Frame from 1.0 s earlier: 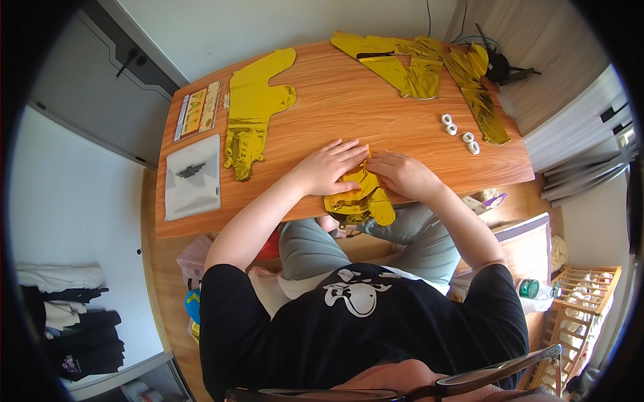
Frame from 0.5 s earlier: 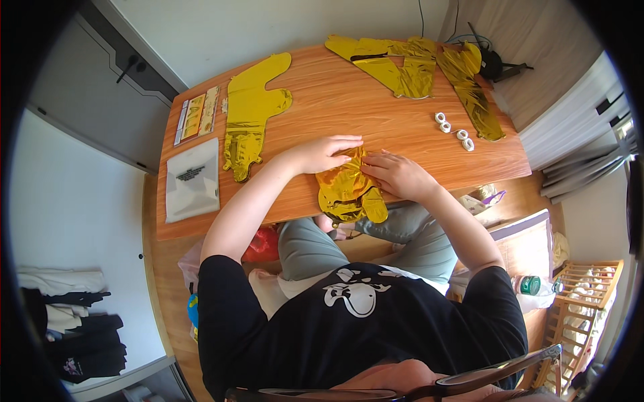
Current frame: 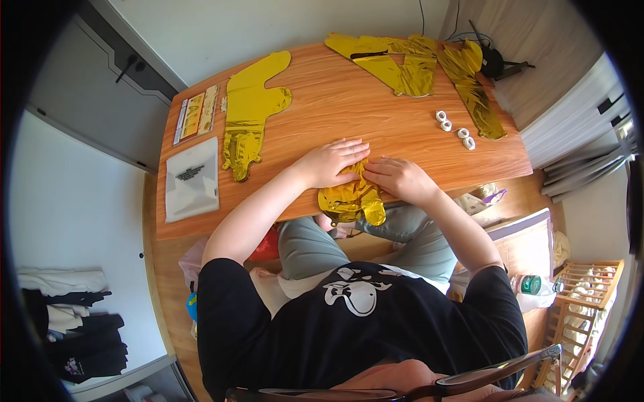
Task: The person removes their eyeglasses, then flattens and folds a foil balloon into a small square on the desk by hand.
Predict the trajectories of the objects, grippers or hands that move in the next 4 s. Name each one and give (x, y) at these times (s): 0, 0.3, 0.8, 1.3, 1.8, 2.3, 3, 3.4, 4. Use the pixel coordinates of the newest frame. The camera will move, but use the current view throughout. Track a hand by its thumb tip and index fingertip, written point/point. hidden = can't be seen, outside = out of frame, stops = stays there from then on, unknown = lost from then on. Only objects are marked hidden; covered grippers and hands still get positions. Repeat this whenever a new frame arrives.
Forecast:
left hand: (356, 177)/(369, 151) (356, 183)/(368, 151) (355, 191)/(369, 150) (356, 189)/(368, 149) (354, 191)/(369, 146) (339, 230)/(346, 200) (338, 187)/(337, 171) (347, 194)/(347, 156) (333, 187)/(339, 143)
right hand: (379, 186)/(367, 172) (383, 191)/(370, 179) (380, 195)/(364, 181) (376, 185)/(368, 177) (379, 189)/(364, 180) (380, 189)/(361, 180) (378, 187)/(362, 180) (378, 187)/(363, 178) (358, 176)/(354, 162)

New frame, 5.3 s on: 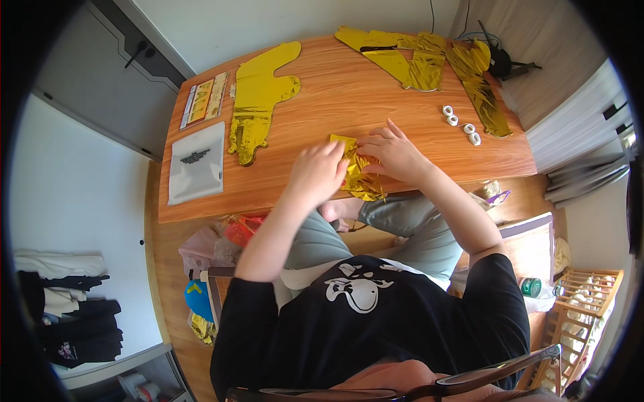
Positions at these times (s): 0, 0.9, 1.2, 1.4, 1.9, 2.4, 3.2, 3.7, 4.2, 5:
gold foil balloon: (358, 169) (358, 172) (357, 170) (357, 171) (351, 172) (346, 166) (351, 165) (352, 163) (352, 162) (360, 162)
left hand: (346, 166)/(344, 148) (348, 169)/(361, 143) (348, 170)/(362, 144) (345, 169)/(362, 144) (342, 160)/(353, 131) (320, 187)/(331, 142) (357, 216)/(349, 172) (358, 219)/(349, 172) (359, 217)/(352, 171) (349, 194)/(359, 157)
right hand: (367, 170)/(361, 150) (385, 193)/(368, 177) (378, 185)/(369, 179) (366, 168)/(366, 166) (359, 153)/(362, 148) (359, 156)/(360, 146) (366, 157)/(368, 139) (375, 180)/(363, 166) (359, 206)/(361, 168) (365, 187)/(368, 167)

